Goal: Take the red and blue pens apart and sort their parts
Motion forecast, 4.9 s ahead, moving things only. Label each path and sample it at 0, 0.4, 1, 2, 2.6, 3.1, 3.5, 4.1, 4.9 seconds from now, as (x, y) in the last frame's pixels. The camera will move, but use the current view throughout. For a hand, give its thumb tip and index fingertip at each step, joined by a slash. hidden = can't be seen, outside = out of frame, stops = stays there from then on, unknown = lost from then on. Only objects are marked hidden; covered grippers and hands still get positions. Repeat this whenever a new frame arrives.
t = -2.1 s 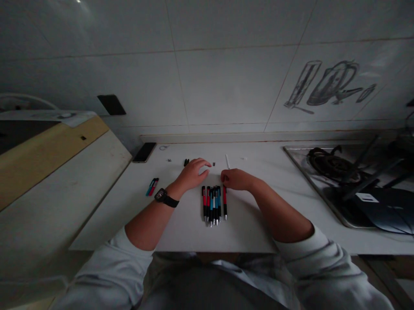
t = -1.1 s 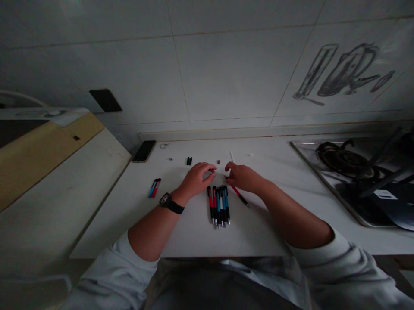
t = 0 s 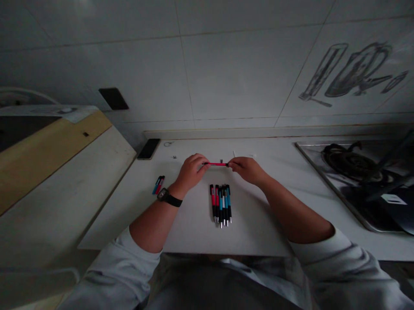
red pen barrel: (215, 164) (214, 163) (214, 163) (216, 165) (216, 165) (209, 164) (210, 170) (187, 168) (162, 185)
black pen grip section: (232, 165) (227, 162) (227, 163) (232, 165) (233, 166) (240, 164) stops
left hand: (209, 165)/(210, 165) (208, 162)/(208, 163) (207, 163)/(207, 162) (208, 164)/(208, 163) (209, 165)/(209, 164) (204, 164)/(205, 162) (207, 169)/(208, 167) (184, 162)/(182, 161) (168, 176)/(168, 176)
right hand: (230, 164)/(228, 169) (228, 163)/(228, 166) (229, 165)/(229, 162) (228, 168)/(227, 166) (227, 167)/(224, 169) (236, 166)/(234, 167) stops

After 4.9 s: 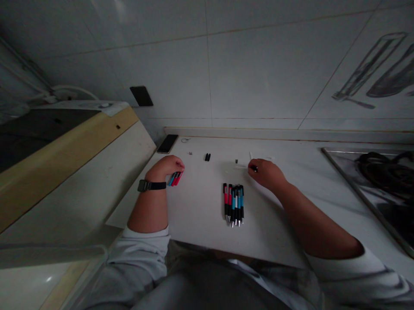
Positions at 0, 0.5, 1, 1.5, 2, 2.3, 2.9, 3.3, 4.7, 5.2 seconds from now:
black pen grip section: (254, 168) (253, 168) (240, 171) (229, 168) (225, 169) (226, 169) (225, 168) (225, 168) stops
white pen refill: (242, 166) (242, 166) (246, 160) (247, 159) (254, 155) (258, 159) (254, 160) (254, 160) hidden hidden
small pen spring: hidden hidden hidden hidden (235, 167) (234, 165) (234, 165) (234, 165) (234, 164) (239, 159)
left hand: (183, 171)/(183, 171) (180, 172)/(181, 171) (227, 166)/(225, 163) (234, 172)/(234, 166) (231, 170)/(231, 170) (232, 170)/(231, 170) (232, 169)/(231, 170) (231, 170)/(231, 170) (231, 169)/(231, 169) (230, 166)/(230, 166)
right hand: (251, 169)/(250, 170) (249, 168)/(248, 170) (241, 165)/(243, 167) (244, 161)/(246, 163) (252, 155)/(254, 157) (260, 159)/(260, 157) (260, 162)/(258, 160) (257, 164)/(255, 163) (246, 162)/(242, 159) (242, 156)/(241, 157)

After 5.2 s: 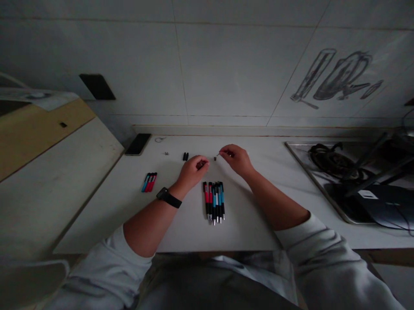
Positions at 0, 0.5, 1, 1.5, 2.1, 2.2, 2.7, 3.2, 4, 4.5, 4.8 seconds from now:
black pen grip section: (201, 164) hidden hidden hidden hidden hidden hidden hidden (206, 169) (215, 161) (214, 162)
small pen spring: (217, 156) hidden hidden hidden (209, 164) (215, 157) (253, 150) (249, 152) stops
left hand: (208, 164)/(208, 164) (204, 160)/(204, 160) (204, 160)/(204, 161) (204, 159)/(204, 160) (202, 158)/(201, 159) (202, 158)/(202, 159) (204, 160)/(204, 161) (206, 161)/(205, 162) (212, 170)/(213, 160) (209, 163)/(209, 161) (208, 161)/(208, 166)
right hand: (220, 153)/(219, 154) (219, 156)/(218, 156) (219, 157)/(217, 157) (219, 156)/(216, 156) (212, 166)/(209, 167) (219, 158)/(215, 158) (255, 152)/(254, 151) (251, 154)/(249, 153) (214, 166)/(215, 169) (221, 161)/(220, 167) (220, 161)/(219, 169)

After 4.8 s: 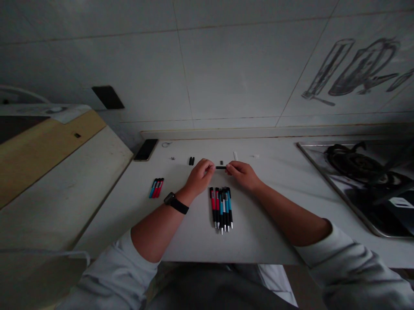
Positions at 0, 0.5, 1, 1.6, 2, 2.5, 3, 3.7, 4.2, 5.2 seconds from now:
black pen grip section: (221, 167) (220, 167) (220, 167) (218, 182) (217, 182) (217, 183) (221, 175) (221, 176) (190, 161) hidden
silver pen tip: (214, 167) (213, 166) (213, 167) (212, 163) (179, 149) hidden hidden (174, 159) stops
left hand: (215, 166)/(214, 171) (213, 165)/(213, 170) (213, 166)/(213, 170) (211, 164)/(211, 166) (180, 151)/(181, 150) (174, 157)/(177, 159) (172, 159)/(176, 158) (216, 181)/(225, 171) (193, 166)/(198, 157) (203, 160)/(206, 152)
right hand: (227, 166)/(227, 173) (224, 169)/(225, 170) (224, 170)/(223, 169) (221, 177)/(218, 178) (222, 182)/(219, 183) (222, 183)/(219, 182) (224, 177)/(221, 175) (224, 174)/(221, 162) (227, 172)/(222, 164) (228, 183)/(226, 181)

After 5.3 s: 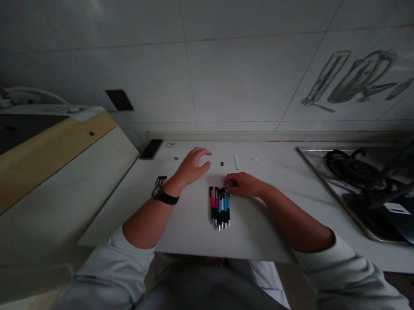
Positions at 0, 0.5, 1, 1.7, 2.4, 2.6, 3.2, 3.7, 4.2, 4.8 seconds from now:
blue pen barrel: (228, 202) (228, 201) (236, 200) (230, 183) (230, 177) (224, 175) (215, 167) stops
black pen grip with white refill: hidden (229, 215) (241, 212) (238, 196) (235, 183) (234, 179) (232, 167) (232, 167) (228, 166) (229, 168)
left hand: (208, 162)/(211, 156) (212, 177)/(218, 173) (213, 177)/(218, 173) (214, 177)/(219, 173) (214, 178)/(219, 171) (215, 178)/(219, 171) (210, 168)/(210, 166) stops
right hand: (228, 189)/(226, 187) (229, 191)/(227, 189) (232, 188)/(231, 185) (231, 183)/(233, 180) (232, 180)/(233, 179) (228, 179)/(227, 177) (230, 169)/(228, 169) (229, 169)/(227, 168) (230, 168)/(229, 167) (229, 170)/(228, 171)

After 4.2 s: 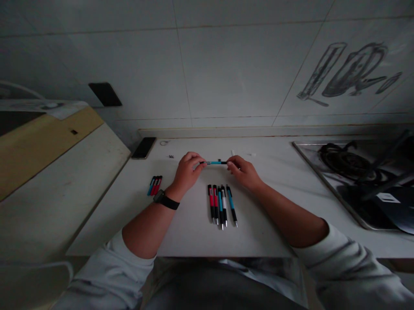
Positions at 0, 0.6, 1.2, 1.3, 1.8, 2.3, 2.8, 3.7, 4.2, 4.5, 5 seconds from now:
blue pen barrel: (212, 163) (213, 164) (213, 165) (213, 166) (214, 167) (207, 163) (206, 169) (163, 185) stops
black pen grip with white refill: (226, 163) (227, 165) (229, 168) (230, 168) (230, 170) (233, 170) (232, 172) (233, 172) (233, 172) (233, 172) (231, 168)
left hand: (205, 164)/(206, 163) (206, 165)/(207, 163) (207, 166)/(208, 164) (207, 166)/(208, 164) (209, 168)/(209, 166) (202, 164)/(204, 160) (203, 168)/(204, 161) (168, 179)/(171, 177) (165, 179)/(166, 177) (164, 179)/(165, 178) (181, 167)/(180, 166)
right hand: (228, 165)/(227, 164) (227, 167)/(226, 168) (226, 171)/(225, 167) (226, 170)/(224, 168) (224, 172)/(224, 169) (229, 172)/(228, 173) (230, 174)/(229, 175) (230, 174)/(229, 175) (230, 174)/(229, 175) (230, 174)/(229, 175) (228, 169)/(225, 170)

